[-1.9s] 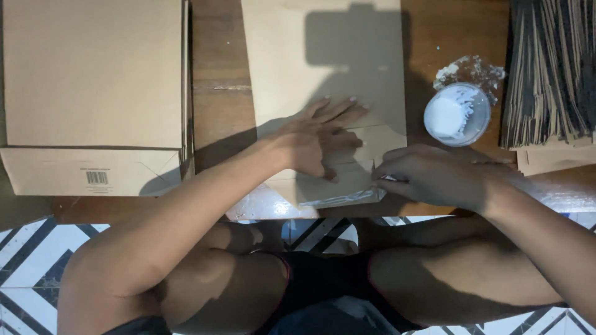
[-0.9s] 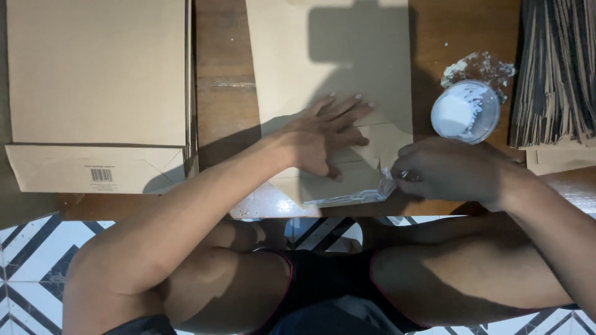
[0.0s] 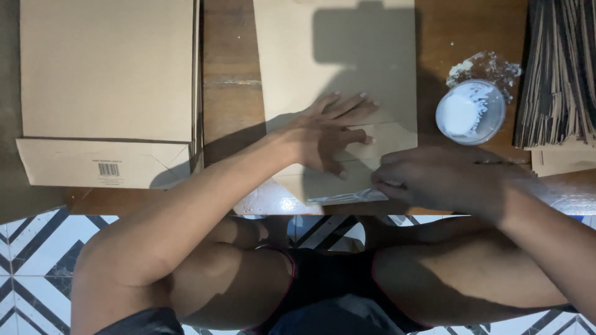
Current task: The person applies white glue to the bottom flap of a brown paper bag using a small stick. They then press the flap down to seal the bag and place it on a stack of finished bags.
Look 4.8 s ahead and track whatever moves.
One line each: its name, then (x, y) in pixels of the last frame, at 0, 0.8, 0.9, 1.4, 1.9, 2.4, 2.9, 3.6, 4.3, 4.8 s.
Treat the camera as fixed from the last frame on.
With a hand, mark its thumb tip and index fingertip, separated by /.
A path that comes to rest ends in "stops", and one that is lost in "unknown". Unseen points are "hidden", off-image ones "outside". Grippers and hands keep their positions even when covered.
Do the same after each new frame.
small wooden glue stick: (389, 183) hidden hidden hidden hidden hidden hidden hidden hidden (374, 188)
left hand: (344, 179)/(367, 143) (343, 178)/(367, 145) (343, 179)/(365, 144) (342, 179)/(367, 143) (343, 178)/(366, 144) (343, 175)/(363, 145) (337, 172)/(359, 140) (335, 168)/(359, 141) (343, 178)/(366, 144) (347, 182)/(371, 143)
right hand: (378, 191)/(383, 183) (363, 201)/(373, 194) (360, 199)/(365, 195) (359, 198)/(361, 194) (357, 197)/(364, 194) (345, 197)/(343, 191) (342, 197)/(337, 184) (345, 198)/(343, 194) (362, 199)/(370, 190) (380, 195)/(378, 187)

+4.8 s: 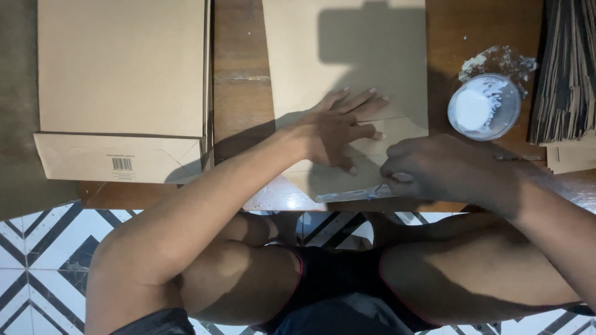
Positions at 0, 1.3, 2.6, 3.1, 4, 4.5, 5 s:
brown paper bag with handles: (347, 84) (347, 84) (347, 84) (347, 84) (347, 84) (351, 84) (326, 85)
small wooden glue stick: (385, 183) hidden hidden hidden (345, 178) (359, 185) (530, 89)
left hand: (357, 176)/(382, 138) (356, 175)/(383, 135) (360, 171)/(375, 133) (359, 171)/(378, 134) (358, 169)/(380, 135) (357, 169)/(374, 134) (351, 154)/(378, 112)
right hand: (391, 190)/(389, 182) (386, 174)/(389, 171) (375, 172)/(377, 171) (381, 174)/(390, 173) (350, 181)/(360, 180) (361, 185)/(369, 180) (541, 93)/(544, 86)

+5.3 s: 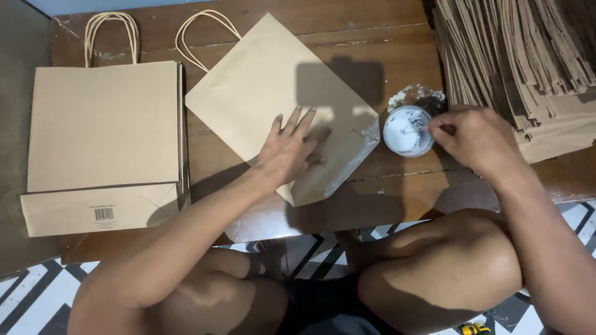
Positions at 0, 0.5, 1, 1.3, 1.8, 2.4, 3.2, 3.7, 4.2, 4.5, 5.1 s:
small wooden glue stick: (424, 128) (416, 131) (419, 131) (349, 175) (329, 183) (329, 183) (330, 188) (325, 190) (318, 191) (312, 196) (315, 191)
left hand: (323, 159)/(321, 137) (320, 163)/(341, 160) (315, 166)/(343, 161) (314, 167)/(343, 163) (320, 166)/(338, 165) (325, 165)/(343, 163) (322, 165)/(344, 163) (324, 167)/(347, 160) (329, 162)/(347, 150) (322, 163)/(342, 161) (329, 166)/(349, 153)
right hand: (430, 133)/(429, 129) (426, 133)/(426, 128) (428, 127)/(424, 126) (363, 167)/(358, 166) (343, 181)/(337, 176) (344, 189)/(337, 181) (340, 193)/(337, 185) (336, 196)/(328, 187) (324, 194)/(320, 188) (320, 198)/(316, 194) (325, 191)/(320, 189)

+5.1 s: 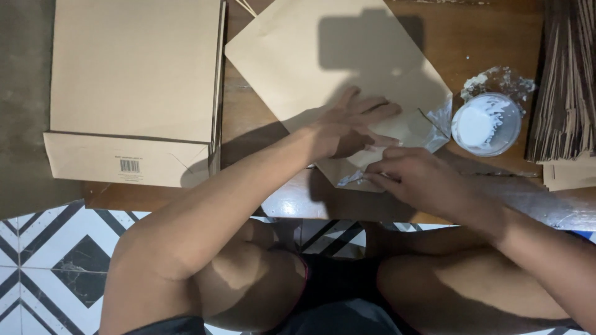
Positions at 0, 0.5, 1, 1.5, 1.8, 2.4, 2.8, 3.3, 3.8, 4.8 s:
small wooden glue stick: (361, 177) (372, 171) (383, 174) (378, 166) (391, 175) (396, 170) (519, 123) (500, 127) (457, 145) (384, 181)
left hand: (380, 150)/(406, 138) (371, 148)/(393, 149) (368, 149)/(399, 148) (372, 149)/(391, 146) (372, 148)/(393, 145) (369, 146)/(397, 147) (370, 144)/(395, 147) (375, 146)/(398, 149) (366, 146)/(398, 147) (372, 147)/(397, 146)
right hand: (373, 179)/(367, 176) (379, 168)/(378, 168) (391, 169)/(393, 175) (388, 168)/(384, 161) (395, 176)/(393, 170) (405, 170)/(402, 176) (530, 125)/(529, 120) (512, 130)/(507, 128) (471, 147)/(466, 143) (389, 186)/(398, 179)

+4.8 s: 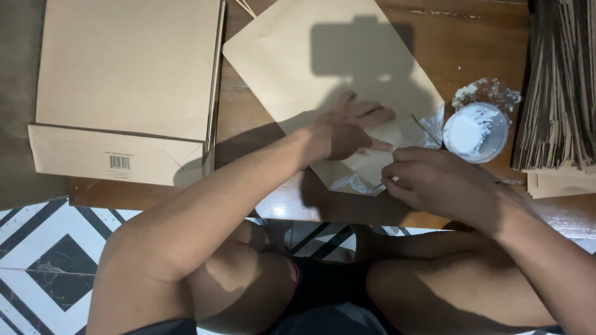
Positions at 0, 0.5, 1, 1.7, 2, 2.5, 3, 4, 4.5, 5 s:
small wooden glue stick: (380, 184) (381, 185) (371, 184) (365, 177) (377, 185) (347, 186) (355, 182) (352, 182) (367, 182) (376, 183)
right hand: (384, 189)/(394, 182) (394, 200)/(399, 191) (390, 201)/(384, 187) (373, 183)/(382, 180) (383, 178)/(389, 186) (359, 188)/(348, 176) (361, 188)/(360, 179) (358, 184)/(358, 180) (370, 181)/(377, 182) (384, 180)/(390, 187)

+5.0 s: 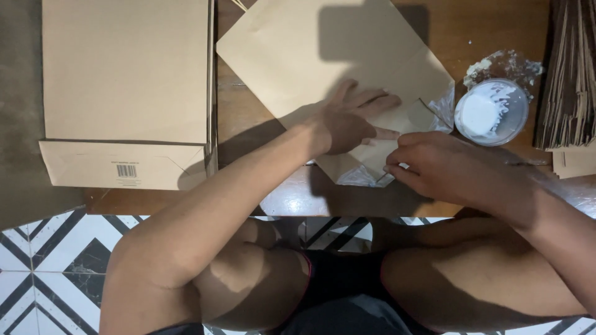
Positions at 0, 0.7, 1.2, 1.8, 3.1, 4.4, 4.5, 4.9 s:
brown paper bag with handles: (334, 78) (334, 78) (330, 86) (333, 95) (334, 79) (335, 81) (334, 80) (334, 76)
small wooden glue stick: (385, 174) (464, 129) (513, 120) (537, 144) stops
left hand: (363, 140)/(399, 140) (365, 143)/(396, 145) (342, 151)/(382, 140) (327, 170)/(368, 141) (289, 190)/(293, 160) (357, 184)/(346, 128) (349, 180)/(340, 133) (306, 162)/(311, 131)
right hand: (392, 171)/(399, 178) (482, 126)/(476, 123) (535, 128)/(530, 125) (464, 202)/(456, 156) (320, 134)/(323, 103) (344, 120)/(345, 89) (364, 117)/(370, 87) (396, 113)/(401, 80)

